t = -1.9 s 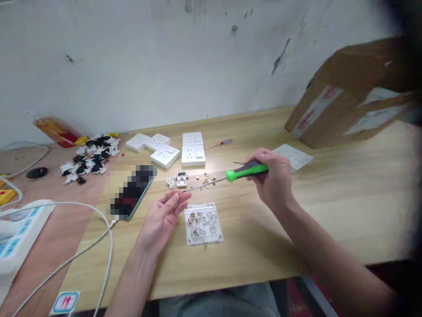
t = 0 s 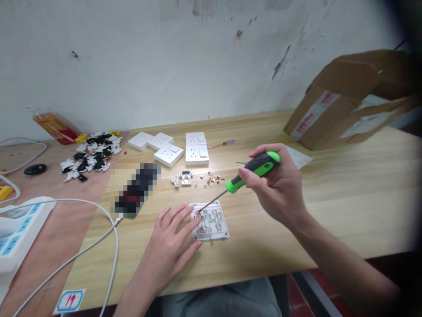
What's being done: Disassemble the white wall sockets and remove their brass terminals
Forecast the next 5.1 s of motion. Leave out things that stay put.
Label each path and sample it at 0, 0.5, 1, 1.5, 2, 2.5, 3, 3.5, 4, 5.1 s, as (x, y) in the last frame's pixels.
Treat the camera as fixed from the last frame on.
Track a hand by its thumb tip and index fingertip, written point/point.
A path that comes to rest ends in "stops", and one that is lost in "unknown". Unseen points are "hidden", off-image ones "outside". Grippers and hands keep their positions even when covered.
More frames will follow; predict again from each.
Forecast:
green and black screwdriver: (233, 186) (224, 189) (219, 190) (204, 193) (198, 193) (198, 193) (199, 194) (196, 189) (197, 192) (192, 190)
small screw: (198, 211) (195, 213) (194, 212) (190, 213) (189, 219) (194, 219) (193, 220) hidden hidden hidden
right hand: (239, 171)/(250, 158) (227, 174)/(237, 163) (220, 177)/(231, 165) (207, 181)/(203, 167) (200, 189)/(184, 159) (199, 187)/(174, 160) (193, 189)/(180, 167) (178, 193)/(176, 173) (189, 193)/(171, 172) (180, 197)/(166, 174)

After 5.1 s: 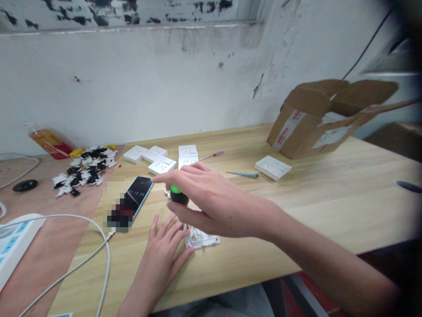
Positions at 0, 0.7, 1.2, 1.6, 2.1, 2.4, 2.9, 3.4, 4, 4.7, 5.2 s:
green and black screwdriver: (180, 199) (184, 196) (188, 197) (184, 196) (180, 202) (187, 200) (189, 198) (186, 200) (183, 201) (187, 202) (189, 198)
right hand: (169, 205)/(157, 186) (178, 197)/(160, 181) (170, 199)/(177, 190) (174, 194)/(176, 184) (171, 207)/(155, 187) (171, 194)/(175, 188) (183, 199)/(165, 177) (170, 195)/(177, 190) (176, 194)/(175, 194) (182, 205)/(166, 195) (184, 196)/(180, 192)

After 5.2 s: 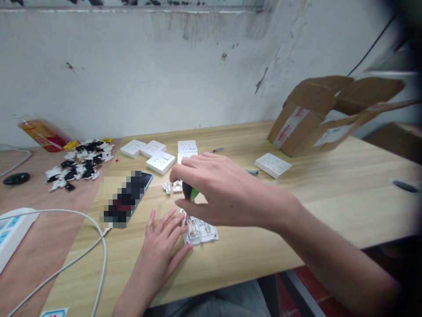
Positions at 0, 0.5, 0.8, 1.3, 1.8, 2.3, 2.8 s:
green and black screwdriver: (189, 195) (183, 195) (184, 198) (187, 199) (186, 198) (185, 199) (212, 189)
right hand: (184, 192)/(181, 189) (184, 188)/(176, 187) (188, 191)/(179, 187) (188, 197)/(175, 192) (184, 198)/(164, 188) (186, 197)/(165, 186) (218, 186)/(207, 165)

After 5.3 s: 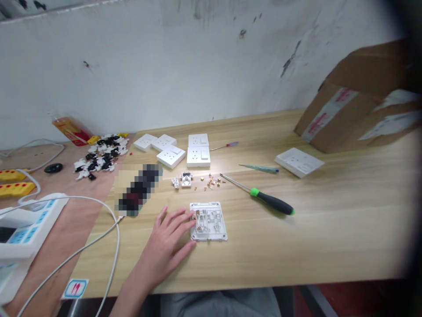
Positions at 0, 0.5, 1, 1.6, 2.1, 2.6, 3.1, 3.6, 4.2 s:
left hand: (191, 239)/(198, 223) (190, 240)/(198, 223) (184, 192)/(185, 181) (203, 187)/(205, 179) (203, 184)/(204, 177) (205, 185)/(205, 178) (208, 182)/(209, 184) (193, 175)/(196, 175) (172, 166)/(175, 165)

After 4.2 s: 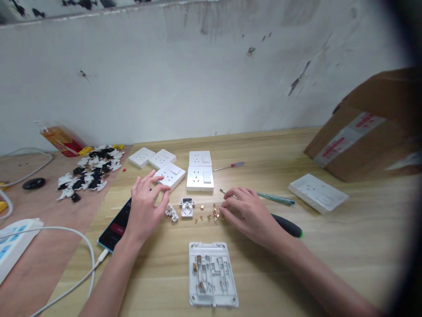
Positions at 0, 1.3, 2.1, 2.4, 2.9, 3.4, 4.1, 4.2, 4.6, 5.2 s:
brass terminal block: (202, 208) (202, 208) (202, 214) (204, 215) (202, 203) (205, 211) (211, 214) (212, 215) stops
left hand: (166, 193)/(171, 191) (199, 217)/(200, 208) (201, 216)/(204, 211) (202, 215)/(204, 216) (200, 205)/(202, 200) (204, 209)/(204, 207) (212, 216)/(216, 212) (212, 216)/(216, 212) (212, 216)/(217, 211) (214, 216)/(220, 212)
right hand: (223, 207)/(223, 212) (230, 204)/(226, 196) (228, 217)/(225, 212) (219, 215)/(219, 216) (218, 216)/(218, 219) (218, 216)/(215, 219) (220, 216)/(216, 216) (221, 216)/(216, 215) (221, 215)/(216, 211) (220, 220)/(213, 213)

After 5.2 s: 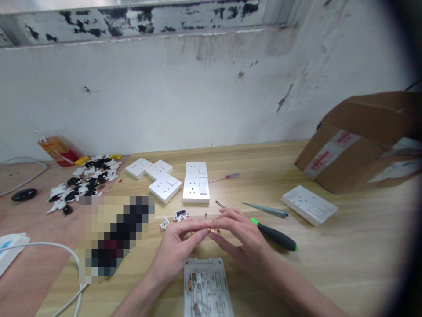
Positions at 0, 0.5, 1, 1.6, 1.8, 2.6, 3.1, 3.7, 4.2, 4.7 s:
brass terminal block: (208, 229) (210, 230) (210, 233) (208, 229) (209, 231) (211, 235) (211, 237) (212, 241) (210, 241) (211, 248)
brass contact clip: (212, 231) (212, 233) (212, 238) (211, 233) (212, 236) (213, 238) (214, 240) (214, 244) (212, 245) (212, 252)
left hand: (209, 229)/(215, 225) (211, 232)/(212, 229) (211, 233)/(209, 229) (208, 230)/(205, 228) (210, 233)/(206, 231) (210, 234)/(207, 231) (211, 235)/(214, 239) (214, 243)/(215, 243) (210, 244)/(213, 242) (212, 254)/(215, 254)
right hand: (215, 233)/(208, 226) (214, 237)/(212, 240) (211, 241)/(211, 233) (214, 235)/(209, 233) (213, 238)/(206, 231) (213, 241)/(212, 238) (215, 242)/(214, 242) (212, 243)/(211, 243) (213, 244)/(207, 241) (216, 252)/(209, 250)

